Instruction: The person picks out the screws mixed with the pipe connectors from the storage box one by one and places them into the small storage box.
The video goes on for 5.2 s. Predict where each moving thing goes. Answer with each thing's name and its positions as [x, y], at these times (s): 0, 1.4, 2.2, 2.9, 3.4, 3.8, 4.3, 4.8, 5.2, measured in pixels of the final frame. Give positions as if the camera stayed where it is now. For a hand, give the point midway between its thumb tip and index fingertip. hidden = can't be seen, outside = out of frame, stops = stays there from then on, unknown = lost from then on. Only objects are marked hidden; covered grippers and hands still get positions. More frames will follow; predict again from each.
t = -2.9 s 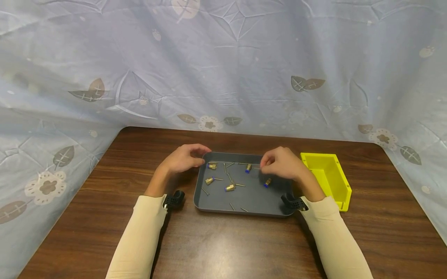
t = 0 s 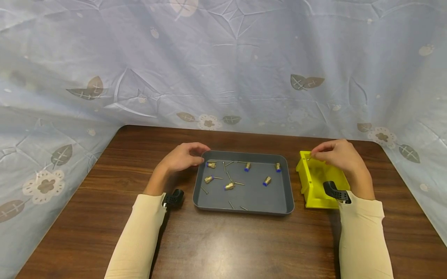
right hand: [302, 154] [300, 151] [285, 154] [272, 158] [260, 162] [250, 169] [241, 180] [234, 187] [234, 194]

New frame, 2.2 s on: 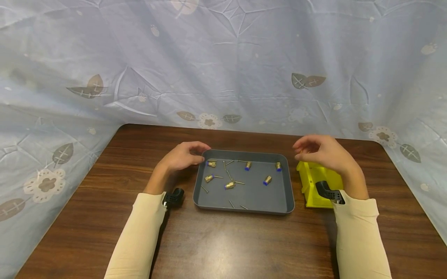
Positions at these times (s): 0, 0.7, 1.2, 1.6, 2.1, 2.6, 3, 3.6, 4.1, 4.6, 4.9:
right hand: [286, 153] [273, 157] [261, 161] [250, 168] [241, 180] [235, 186] [235, 193] [239, 202] [241, 202] [242, 201] [242, 198]

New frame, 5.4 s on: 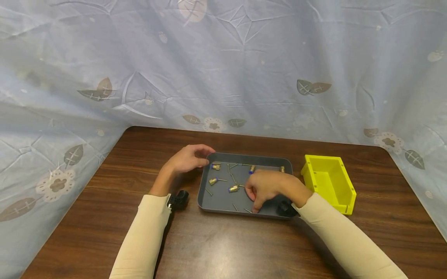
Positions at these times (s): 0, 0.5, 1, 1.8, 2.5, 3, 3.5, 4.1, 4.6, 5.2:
thin metal screw: [248, 211] [247, 210] [251, 202] [252, 192] [253, 178] [255, 175] [261, 170] [273, 166] [293, 159] [313, 157]
right hand: [248, 204] [245, 204] [247, 199] [248, 187] [248, 176] [251, 173] [255, 170] [267, 166] [286, 159] [306, 155]

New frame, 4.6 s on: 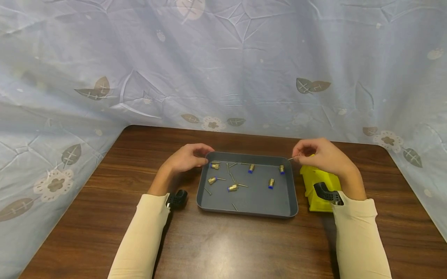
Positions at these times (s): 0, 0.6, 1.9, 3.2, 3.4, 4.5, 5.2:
thin metal screw: [293, 158] [312, 156] [321, 158] hidden hidden hidden hidden
right hand: [285, 158] [305, 154] [310, 157] [306, 155] [304, 154] [275, 148] [256, 154]

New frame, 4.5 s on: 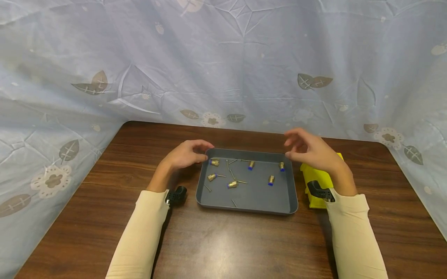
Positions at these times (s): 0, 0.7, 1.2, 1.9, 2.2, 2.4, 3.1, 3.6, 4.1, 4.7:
thin metal screw: [242, 182] [242, 182] [242, 182] [242, 182] [242, 182] [242, 182] [242, 180] [242, 183] [243, 177] [250, 169]
right hand: [275, 145] [256, 151] [244, 156] [235, 168] [234, 174] [233, 176] [235, 179] [236, 179] [238, 176] [244, 168]

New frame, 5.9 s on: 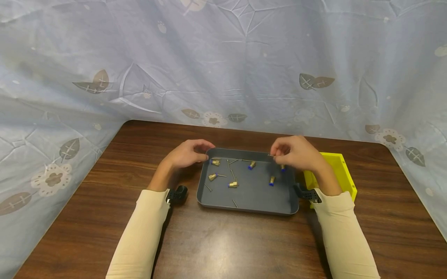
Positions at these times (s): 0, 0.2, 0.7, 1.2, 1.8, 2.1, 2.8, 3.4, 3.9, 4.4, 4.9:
thin metal screw: [272, 157] [277, 154] [292, 150] [306, 151] [317, 151] [318, 151] [321, 155] hidden hidden hidden hidden
right hand: [265, 156] [270, 155] [283, 152] [297, 151] [308, 151] [308, 151] [310, 152] [310, 153] [307, 152] [300, 151] [290, 152]

